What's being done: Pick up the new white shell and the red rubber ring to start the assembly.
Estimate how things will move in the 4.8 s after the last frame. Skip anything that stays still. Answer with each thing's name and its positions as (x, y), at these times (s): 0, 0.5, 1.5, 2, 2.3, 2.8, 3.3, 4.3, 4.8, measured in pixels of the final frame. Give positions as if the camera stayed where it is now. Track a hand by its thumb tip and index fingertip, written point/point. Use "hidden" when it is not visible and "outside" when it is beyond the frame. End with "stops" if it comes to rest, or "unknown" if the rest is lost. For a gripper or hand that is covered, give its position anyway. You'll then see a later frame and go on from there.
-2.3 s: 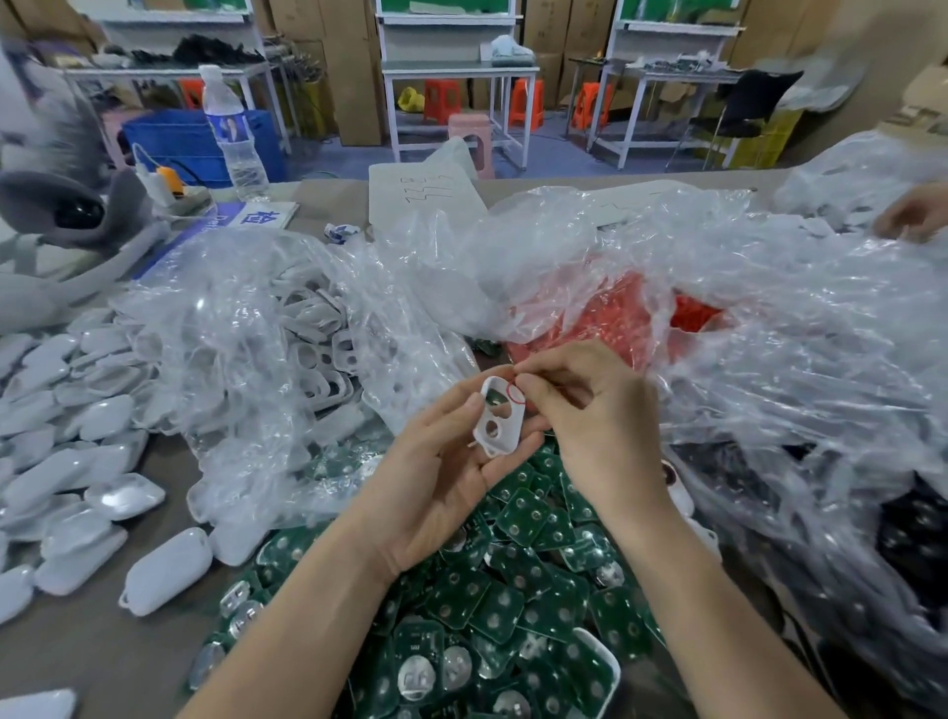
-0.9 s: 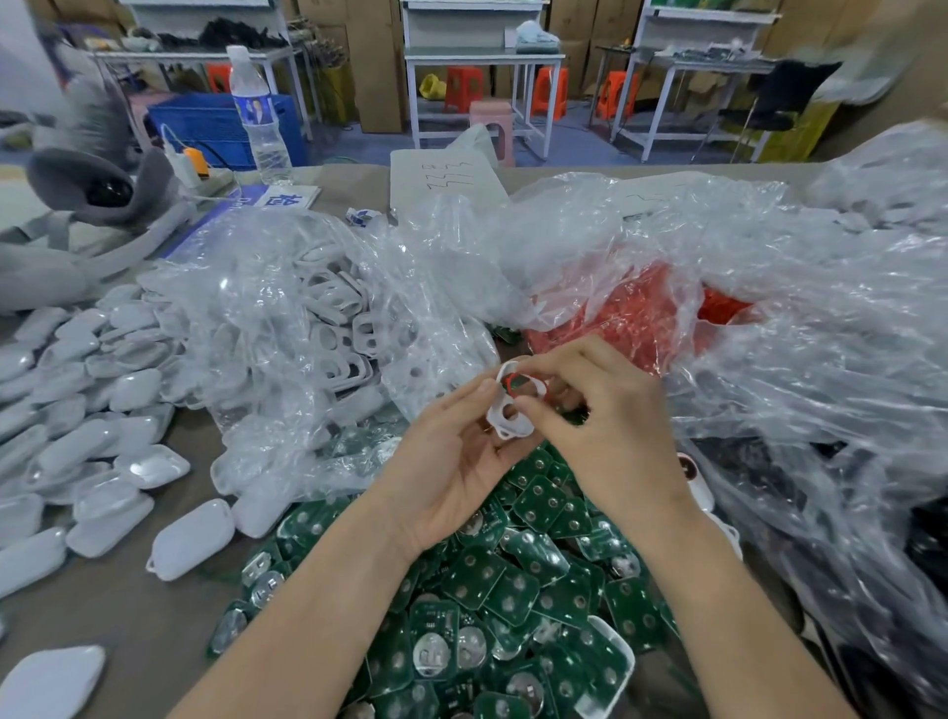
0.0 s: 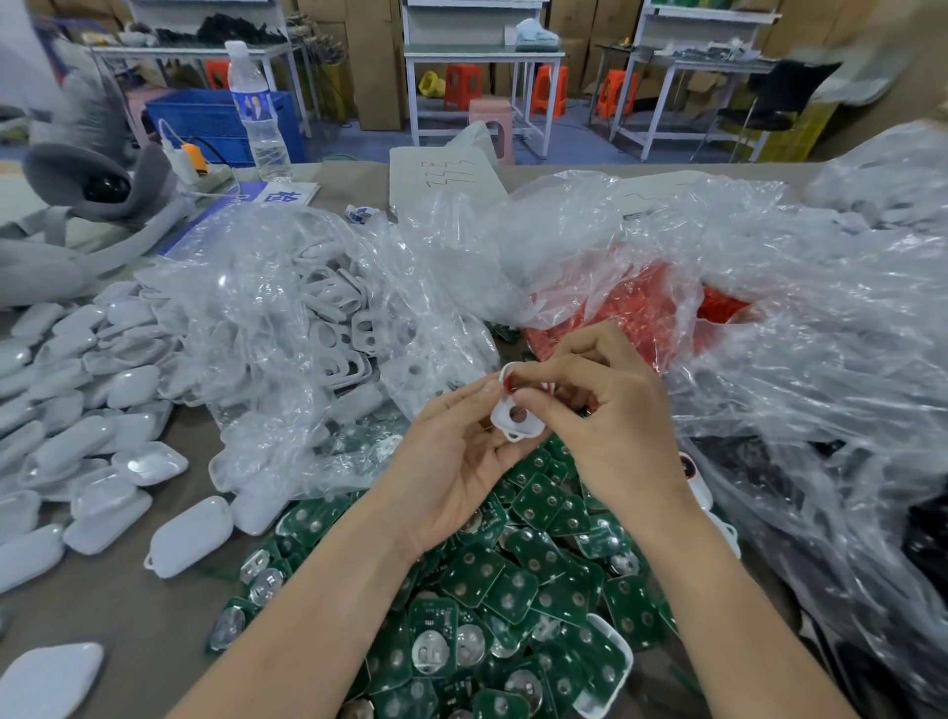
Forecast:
left hand: (508, 383)/(540, 382) (511, 390)/(533, 372) (504, 390)/(527, 366) (509, 393)/(524, 365) (508, 401)/(526, 372) (514, 397)/(535, 377) (526, 403)/(547, 374) (522, 403)/(512, 346) (517, 402)/(516, 362)
right hand: (512, 392)/(513, 366) (517, 384)/(505, 351) (520, 401)/(523, 377) (516, 401)/(517, 378) (517, 407)/(523, 391) (516, 391)/(533, 377) (527, 395)/(520, 376) (511, 400)/(504, 375) (521, 404)/(522, 381)

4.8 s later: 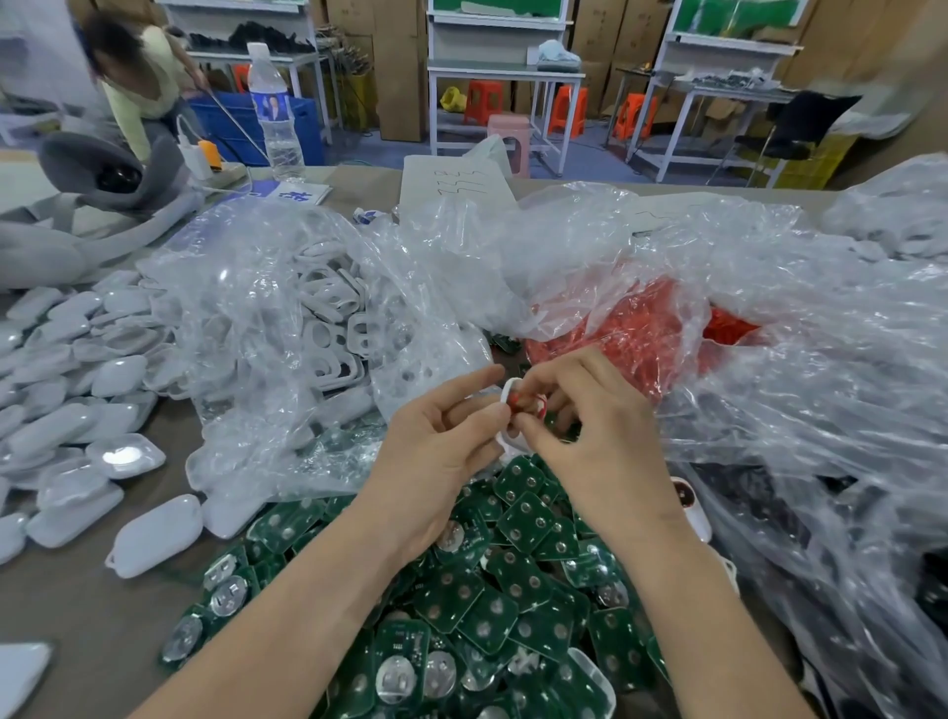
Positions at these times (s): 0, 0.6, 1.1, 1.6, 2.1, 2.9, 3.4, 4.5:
red rubber ring: (524, 402) (555, 374) (509, 400) (500, 407) (508, 412) (508, 411) (515, 394) (529, 401)
left hand: (508, 415)/(510, 373) (510, 412)/(515, 380) (504, 403)/(511, 378) (490, 409)/(502, 381) (495, 412)/(509, 388) (493, 411)/(507, 388) (507, 405)/(516, 371) (518, 410)/(531, 378)
right hand: (512, 417)/(514, 392) (556, 367)/(556, 360) (498, 421)/(493, 369) (503, 423)/(495, 371) (503, 421)/(500, 392) (503, 423)/(496, 396) (525, 408)/(505, 372) (527, 393)/(534, 388)

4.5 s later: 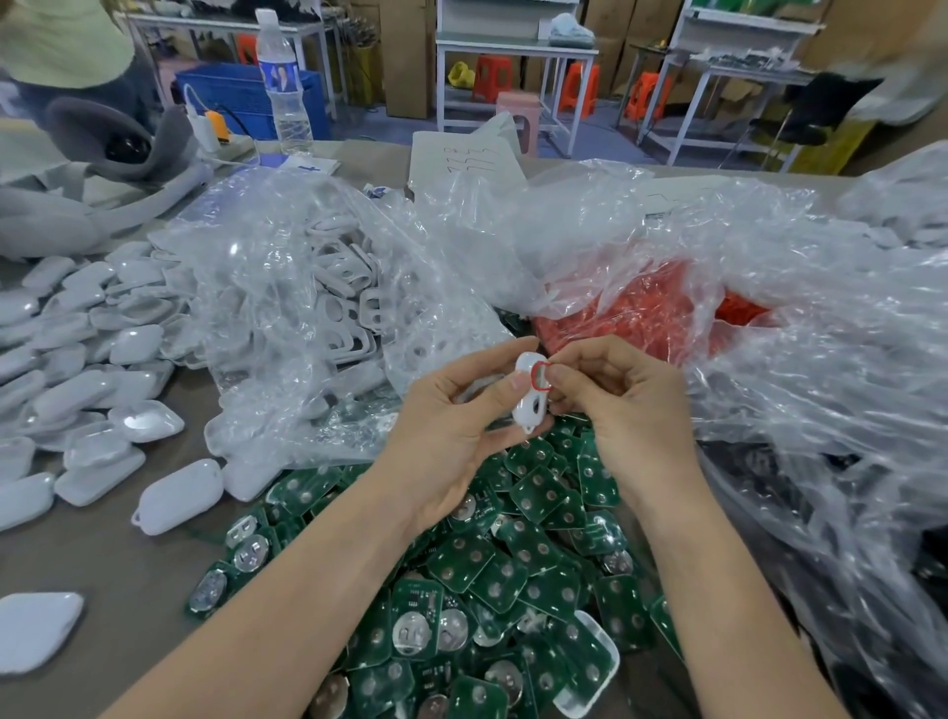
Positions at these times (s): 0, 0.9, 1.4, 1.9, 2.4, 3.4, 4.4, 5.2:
white plastic shell with holes: (530, 391) (502, 372) (529, 388) (525, 391) (523, 392) (523, 384) (534, 412) (542, 406)
red rubber ring: (541, 377) (557, 360) (530, 373) (530, 376) (526, 379) (522, 372) (512, 389) (518, 390)
left hand: (531, 384)/(544, 353) (494, 355)/(514, 327) (519, 377)/(550, 355) (516, 378)/(537, 355) (516, 385)/(542, 361) (508, 375)/(537, 351) (535, 394)/(547, 359) (540, 393)/(551, 360)
right hand: (538, 368)/(546, 363) (561, 352)/(564, 346) (547, 360)/(538, 348) (545, 364)/(538, 353) (541, 370)/(538, 359) (547, 376)/(537, 360) (539, 383)/(519, 386) (533, 380)/(529, 397)

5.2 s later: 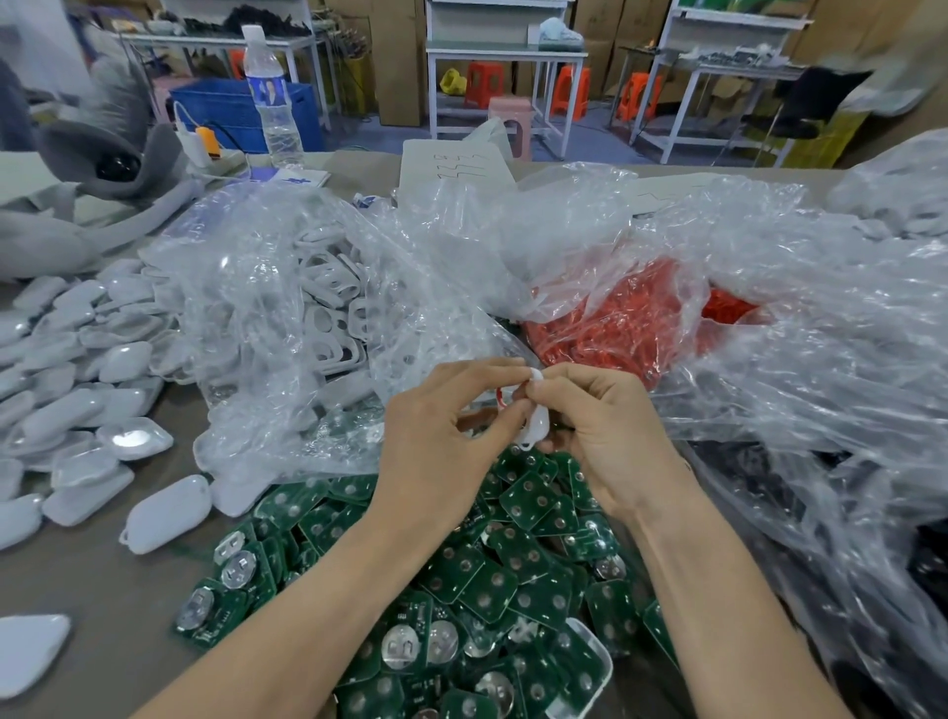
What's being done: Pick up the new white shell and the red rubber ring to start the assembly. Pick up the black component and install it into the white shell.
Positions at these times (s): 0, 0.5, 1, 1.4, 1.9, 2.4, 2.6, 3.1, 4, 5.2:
white plastic shell with holes: (529, 411) (523, 401) (531, 370) (501, 411) (547, 452) (535, 411) (522, 388) (528, 386) (526, 387) (532, 424)
red rubber ring: (504, 396) (514, 386) (521, 361) (497, 398) (546, 435) (531, 395) (529, 391) (523, 381) (524, 375) hidden
black oval component: hidden hidden hidden hidden hidden (598, 387) (579, 342) (563, 367) (536, 408) (527, 405)
left hand: (526, 398)/(535, 365) (522, 397)/(516, 353) (543, 392)/(530, 318) (525, 404)/(547, 365) (559, 440)/(607, 419) (530, 385)/(575, 382) (525, 392)/(542, 357) (561, 422)/(547, 355) (520, 403)/(553, 367) (527, 417)/(554, 393)
right hand: (520, 385)/(515, 402) (529, 377)/(507, 388) (522, 350)/(520, 366) (737, 392)/(740, 431) outside/(937, 541) (603, 380)/(619, 387) (567, 356)/(584, 330) (549, 376)/(544, 355) (525, 379)/(551, 382) (530, 405)/(537, 391)

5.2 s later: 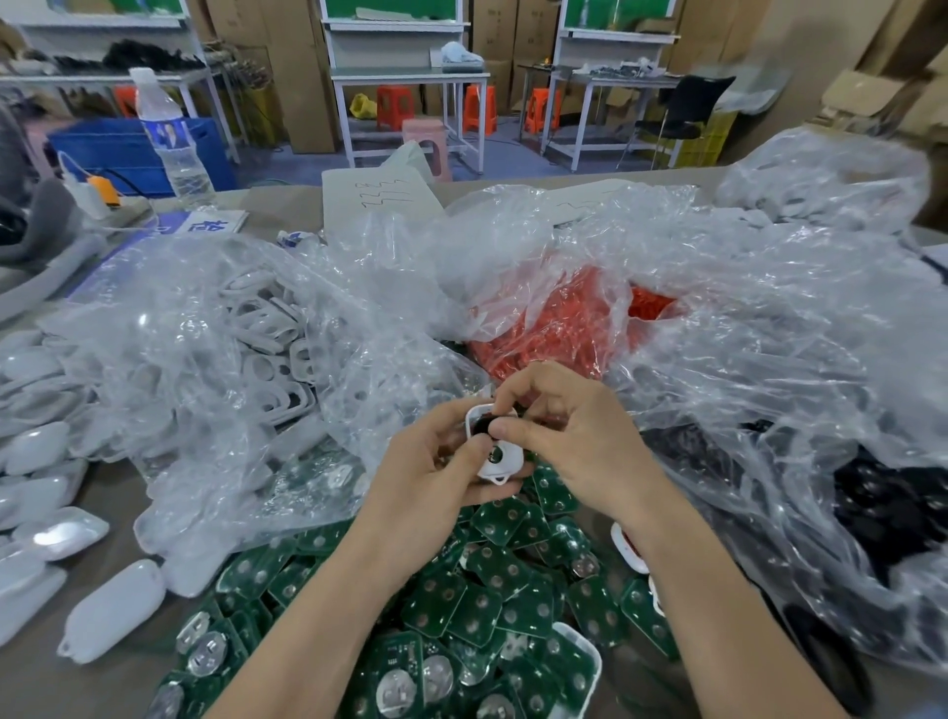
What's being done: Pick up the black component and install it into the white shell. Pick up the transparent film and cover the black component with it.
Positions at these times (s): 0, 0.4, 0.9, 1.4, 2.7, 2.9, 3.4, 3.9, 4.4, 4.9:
white plastic shell with holes: (493, 443) (488, 446) (490, 446) (484, 452) (467, 436) (471, 434) (469, 440) (468, 435) (491, 446) (502, 448)
black oval component: (486, 426) (484, 425) (482, 430) (477, 437) (463, 420) (467, 418) (462, 426) (459, 420) (481, 430) (488, 452)
small white button: hidden hidden hidden hidden hidden hidden hidden hidden (557, 483) (561, 443)
left hand: (487, 437)/(509, 410) (481, 427)/(507, 418) (482, 435)/(506, 417) (472, 440)/(498, 428) (460, 428)/(478, 418) (469, 424)/(480, 417) (465, 428)/(471, 419) (465, 428)/(466, 413) (488, 439)/(485, 426) (495, 447)/(496, 432)
right hand: (488, 424)/(493, 411) (484, 423)/(483, 400) (482, 426)/(483, 402) (480, 431)/(481, 410) (684, 255)/(667, 251) (680, 259)/(676, 248) (711, 233)/(697, 226) (630, 222)/(638, 211) (544, 493)/(547, 477) (556, 447)/(568, 434)

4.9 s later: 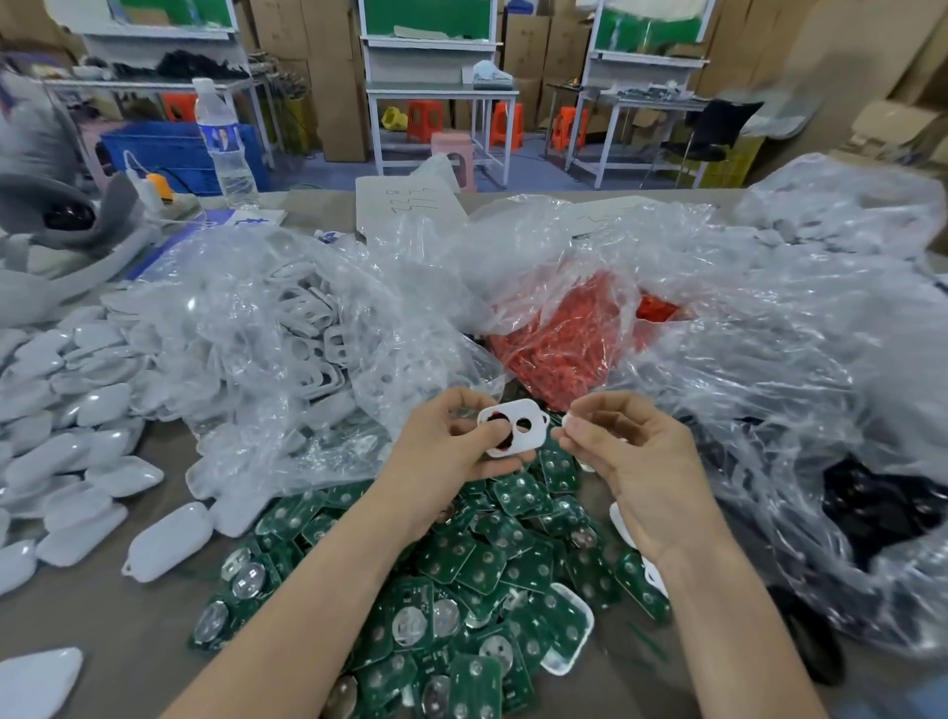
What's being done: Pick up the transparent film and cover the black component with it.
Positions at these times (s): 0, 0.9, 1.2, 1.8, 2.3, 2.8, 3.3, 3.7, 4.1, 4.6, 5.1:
white plastic shell with holes: (512, 427) (515, 435) (518, 440) (518, 441) (530, 440) (534, 446) (528, 453) (498, 438) (488, 430) stops
black oval component: (499, 430) (503, 436) (505, 443) (506, 444) (516, 443) (521, 447) (512, 457) (484, 442) stops
small white button: (566, 421) (551, 420) (535, 415) hidden hidden hidden hidden hidden hidden (501, 426) (504, 425)
left hand: (506, 425)/(507, 412) (509, 432)/(526, 422) (511, 431)/(522, 432) (510, 435)/(521, 431) (521, 436)/(530, 435) (529, 442)/(535, 439) (534, 451)/(517, 446) (506, 434)/(520, 418) (491, 412)/(507, 409) (477, 405)/(508, 411) (471, 439)/(500, 413)
right hand: (561, 426)/(572, 412) (540, 427)/(545, 412) (536, 425)/(538, 414) (539, 423)/(542, 412) (535, 433)/(563, 417) (535, 435)/(532, 417) (539, 451)/(526, 439) (514, 275)/(492, 272) (489, 325)/(486, 312) (502, 333)/(498, 331) (516, 280)/(527, 249)

